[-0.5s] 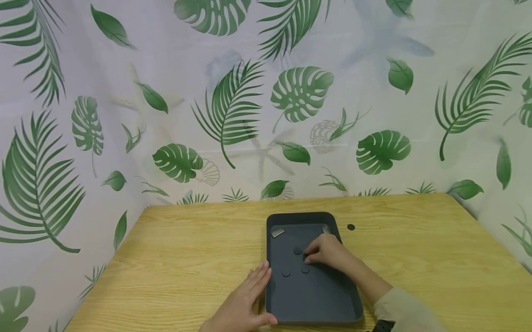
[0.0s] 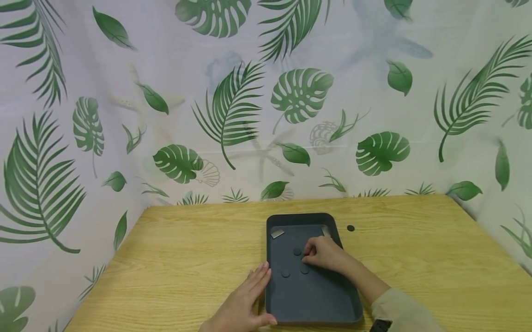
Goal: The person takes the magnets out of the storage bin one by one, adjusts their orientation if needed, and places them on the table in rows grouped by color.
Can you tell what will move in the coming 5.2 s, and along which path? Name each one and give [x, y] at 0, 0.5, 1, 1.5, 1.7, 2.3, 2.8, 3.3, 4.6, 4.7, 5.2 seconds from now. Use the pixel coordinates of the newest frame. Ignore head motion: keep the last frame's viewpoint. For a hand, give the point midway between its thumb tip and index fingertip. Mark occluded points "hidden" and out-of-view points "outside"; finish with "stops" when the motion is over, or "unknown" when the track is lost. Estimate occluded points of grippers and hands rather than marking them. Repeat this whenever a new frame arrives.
round black magnet: [303, 256] [302, 256] [303, 253] [306, 247] [309, 243] [320, 237] [335, 232] [345, 222] [365, 219] [365, 219] [363, 223]
right hand: [309, 250] [308, 250] [309, 247] [312, 242] [314, 239] [324, 233] [337, 228] [347, 220] [363, 217] stops

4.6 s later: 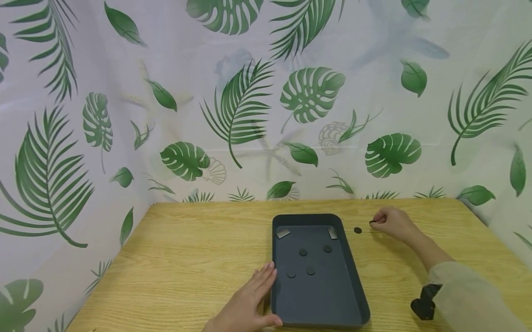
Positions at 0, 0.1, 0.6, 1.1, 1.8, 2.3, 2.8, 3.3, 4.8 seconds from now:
right hand: [371, 220] [371, 220] [370, 223] [371, 225] [371, 223] [369, 220] [363, 226] [352, 229] [317, 247]

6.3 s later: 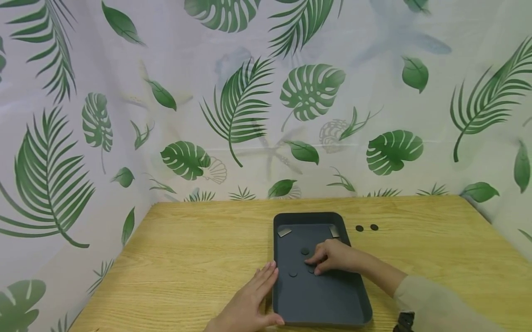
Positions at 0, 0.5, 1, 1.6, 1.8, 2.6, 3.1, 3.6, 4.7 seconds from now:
round black magnet: [311, 269] [309, 270] [308, 275] [310, 271] [309, 270] [312, 266] [313, 260] [321, 249] [346, 227]
right hand: [314, 260] [314, 262] [314, 266] [314, 263] [314, 261] [317, 258] [318, 253] [324, 243] [347, 225]

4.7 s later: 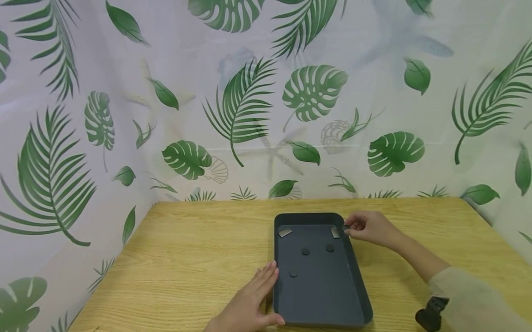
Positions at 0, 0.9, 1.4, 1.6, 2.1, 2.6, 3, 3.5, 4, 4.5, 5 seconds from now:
round black magnet: [347, 228] [371, 219] [385, 214] [392, 214] [391, 219] [391, 224] stops
right hand: [348, 226] [369, 216] [383, 212] [388, 212] [389, 217] [388, 222] [387, 222] [388, 220] [387, 218] [381, 216] [372, 220]

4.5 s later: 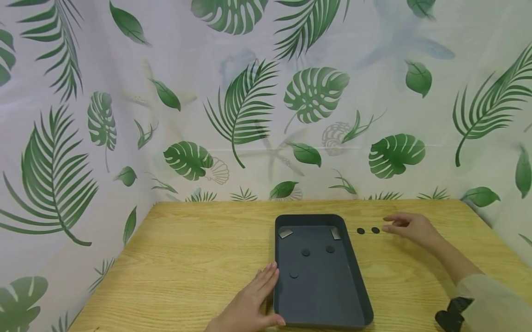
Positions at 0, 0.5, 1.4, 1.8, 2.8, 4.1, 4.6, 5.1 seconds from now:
right hand: [382, 218] [372, 222] [350, 231] [340, 239] [314, 253] [298, 267] stops

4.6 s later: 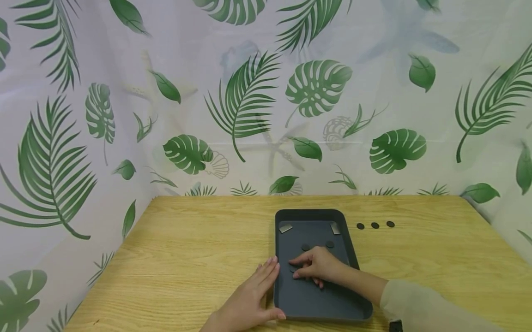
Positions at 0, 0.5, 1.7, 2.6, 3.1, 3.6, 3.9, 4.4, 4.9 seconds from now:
round black magnet: [293, 268] [293, 270] [304, 261] [326, 239] [339, 236] [357, 234] [363, 233] [366, 242] [365, 242]
right hand: [296, 261] [298, 263] [308, 255] [328, 237] [340, 233] [356, 231] [362, 231] [365, 236] [364, 237]

